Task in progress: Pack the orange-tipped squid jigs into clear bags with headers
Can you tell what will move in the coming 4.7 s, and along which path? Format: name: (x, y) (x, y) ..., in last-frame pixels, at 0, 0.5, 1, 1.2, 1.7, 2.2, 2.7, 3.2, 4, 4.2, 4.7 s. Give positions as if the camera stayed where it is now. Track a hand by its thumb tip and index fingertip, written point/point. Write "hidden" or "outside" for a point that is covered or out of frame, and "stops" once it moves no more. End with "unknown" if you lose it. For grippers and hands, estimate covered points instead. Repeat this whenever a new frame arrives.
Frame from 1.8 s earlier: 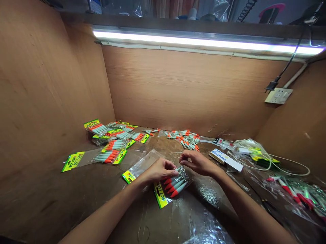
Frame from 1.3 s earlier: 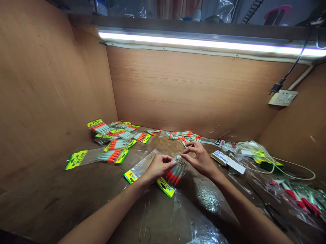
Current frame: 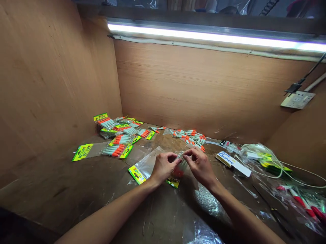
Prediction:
clear bag with yellow header: (177, 172) (180, 176) (182, 171) (181, 171) (179, 172) (182, 173) (182, 173) (183, 172) (182, 166) (185, 169) (184, 174)
left hand: (182, 160)/(181, 159) (185, 167)/(180, 167) (184, 163)/(181, 162) (185, 165)/(183, 161) (185, 166)/(182, 165) (185, 165)/(182, 164) (185, 165)/(178, 165) (185, 167)/(181, 162) (185, 164)/(181, 163) (187, 165)/(184, 164) (188, 169)/(185, 167)
right hand: (186, 155)/(184, 157) (187, 154)/(186, 155) (192, 149)/(189, 147) (190, 152)/(188, 154) (189, 153)/(189, 156) (187, 153)/(184, 153) (187, 153)/(186, 155) (189, 153)/(187, 154) (196, 149)/(193, 145) (195, 149)/(190, 144) (191, 151)/(190, 155)

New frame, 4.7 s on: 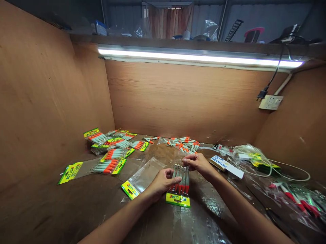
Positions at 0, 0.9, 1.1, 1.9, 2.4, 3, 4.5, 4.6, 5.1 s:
clear bag with yellow header: (179, 184) (177, 177) (177, 177) (177, 177) (177, 177) (177, 176) (174, 195) stops
left hand: (182, 178)/(180, 176) (179, 176)/(178, 174) (179, 176)/(179, 175) (180, 177)/(179, 175) (179, 177)/(178, 176) (179, 176)/(180, 174) (176, 196)/(177, 189) stops
right hand: (183, 160)/(183, 163) (184, 165)/(183, 166) (185, 165)/(183, 166) (185, 166)/(182, 165) (185, 166)/(184, 167) (185, 165)/(184, 165) (188, 180)/(187, 181) stops

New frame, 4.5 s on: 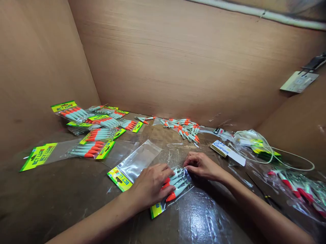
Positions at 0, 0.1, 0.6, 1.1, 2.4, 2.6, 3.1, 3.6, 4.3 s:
orange-tipped squid jig: hidden hidden hidden hidden hidden (183, 169) (194, 155) stops
orange-tipped squid jig: hidden hidden hidden hidden hidden hidden (206, 166) (210, 168) (215, 172)
orange-tipped squid jig: hidden hidden hidden hidden hidden hidden (211, 165) (227, 165) (206, 193)
pair of orange-tipped squid jigs: hidden hidden hidden hidden (184, 185) (188, 183) (196, 177) stops
left hand: (173, 187)/(174, 178) (173, 187)/(174, 179) (173, 188)/(175, 178) (174, 191)/(174, 177) (175, 192)/(173, 178) (174, 192)/(173, 177) (172, 185)/(171, 174) (228, 169)/(219, 169) (216, 196)/(206, 192)
right hand: (187, 168)/(185, 169) (186, 168)/(185, 170) (186, 168)/(187, 172) (187, 169)/(189, 171) (194, 164)/(196, 166) (200, 163)/(202, 165) (227, 167)/(227, 169) (246, 167)/(240, 167) (269, 198)/(266, 188)

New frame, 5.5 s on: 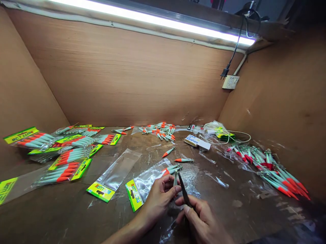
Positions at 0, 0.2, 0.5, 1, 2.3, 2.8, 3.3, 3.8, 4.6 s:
black needle-nose pliers: (185, 196) (185, 197) (185, 197) (186, 197) (190, 199) (187, 196) (187, 196) (189, 197) (202, 195)
left hand: (184, 187)/(182, 187) (183, 186)/(181, 188) (183, 188)/(182, 188) (184, 188)/(182, 188) (184, 189)/(186, 191) (182, 189)/(184, 192) (183, 189)/(185, 190) (183, 189)/(183, 195) (179, 183)/(180, 179)
right hand: (183, 205)/(178, 210) (182, 205)/(176, 207) (182, 205)/(175, 202) (183, 207)/(176, 203) (192, 207)/(185, 219) (185, 203)/(180, 204) (184, 203)/(180, 205) (186, 206)/(184, 209) (205, 200)/(194, 209)

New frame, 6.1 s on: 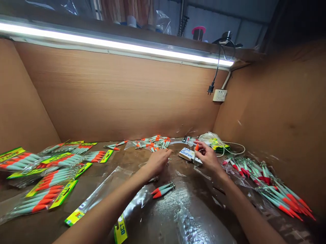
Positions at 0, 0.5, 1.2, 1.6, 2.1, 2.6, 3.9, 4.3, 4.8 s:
white card holder with blue lettering: (188, 155) (192, 143) (118, 205) (111, 217) (112, 216) (113, 210) (113, 208) (107, 212) (113, 205)
orange-tipped squid jig: (162, 170) (162, 170) (162, 170) (162, 170) (162, 170) (162, 170) (141, 190) (138, 194) (134, 198)
orange-tipped squid jig: (197, 147) (207, 140) (148, 179) (135, 199) (117, 229) (118, 223) (121, 218) (120, 221) (122, 215)
orange-tipped squid jig: hidden hidden hidden (142, 186) (141, 187) (135, 199) (134, 206) (132, 210) (131, 205)
pair of orange-tipped squid jigs: (162, 190) (162, 190) (162, 190) (162, 190) (162, 190) (162, 190) (162, 190) (162, 193) (162, 197)
left hand: (168, 159)/(172, 155) (182, 147)/(185, 143) (114, 194)/(128, 183) outside/(125, 198) (109, 229)/(121, 198) (112, 225)/(122, 194) (113, 224)/(122, 194) (113, 225)/(123, 194) (111, 220)/(120, 191)
right hand: (196, 152)/(194, 144) (211, 142)/(210, 141) (139, 202)/(140, 203) (131, 222)/(134, 224) (141, 184)/(137, 180) (148, 190)/(143, 189) (149, 188)/(144, 187) (131, 202)/(130, 203) (156, 197)/(158, 191)

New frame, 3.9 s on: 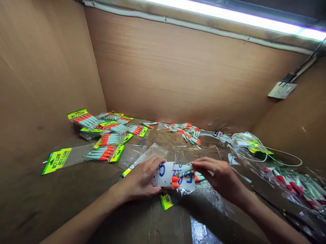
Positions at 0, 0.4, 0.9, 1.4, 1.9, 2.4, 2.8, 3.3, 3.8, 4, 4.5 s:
orange-tipped squid jig: (184, 168) (180, 170) (174, 172) (176, 175) (177, 176) (178, 178) (178, 179) (177, 176) (177, 178) stops
pair of orange-tipped squid jigs: (200, 177) (199, 178) (199, 180) (212, 154) (209, 161) (204, 162) (190, 172) (182, 173) (183, 173) (181, 172) (180, 174)
right hand: (199, 169)/(192, 166) (178, 175)/(175, 176) (193, 178)/(194, 173) (219, 154)/(215, 151) (215, 163)/(211, 160) (208, 164)/(206, 162) (198, 171)/(195, 170) (189, 169)/(187, 171) (192, 178)/(188, 173) (189, 177)/(186, 173) (186, 178)/(182, 174)

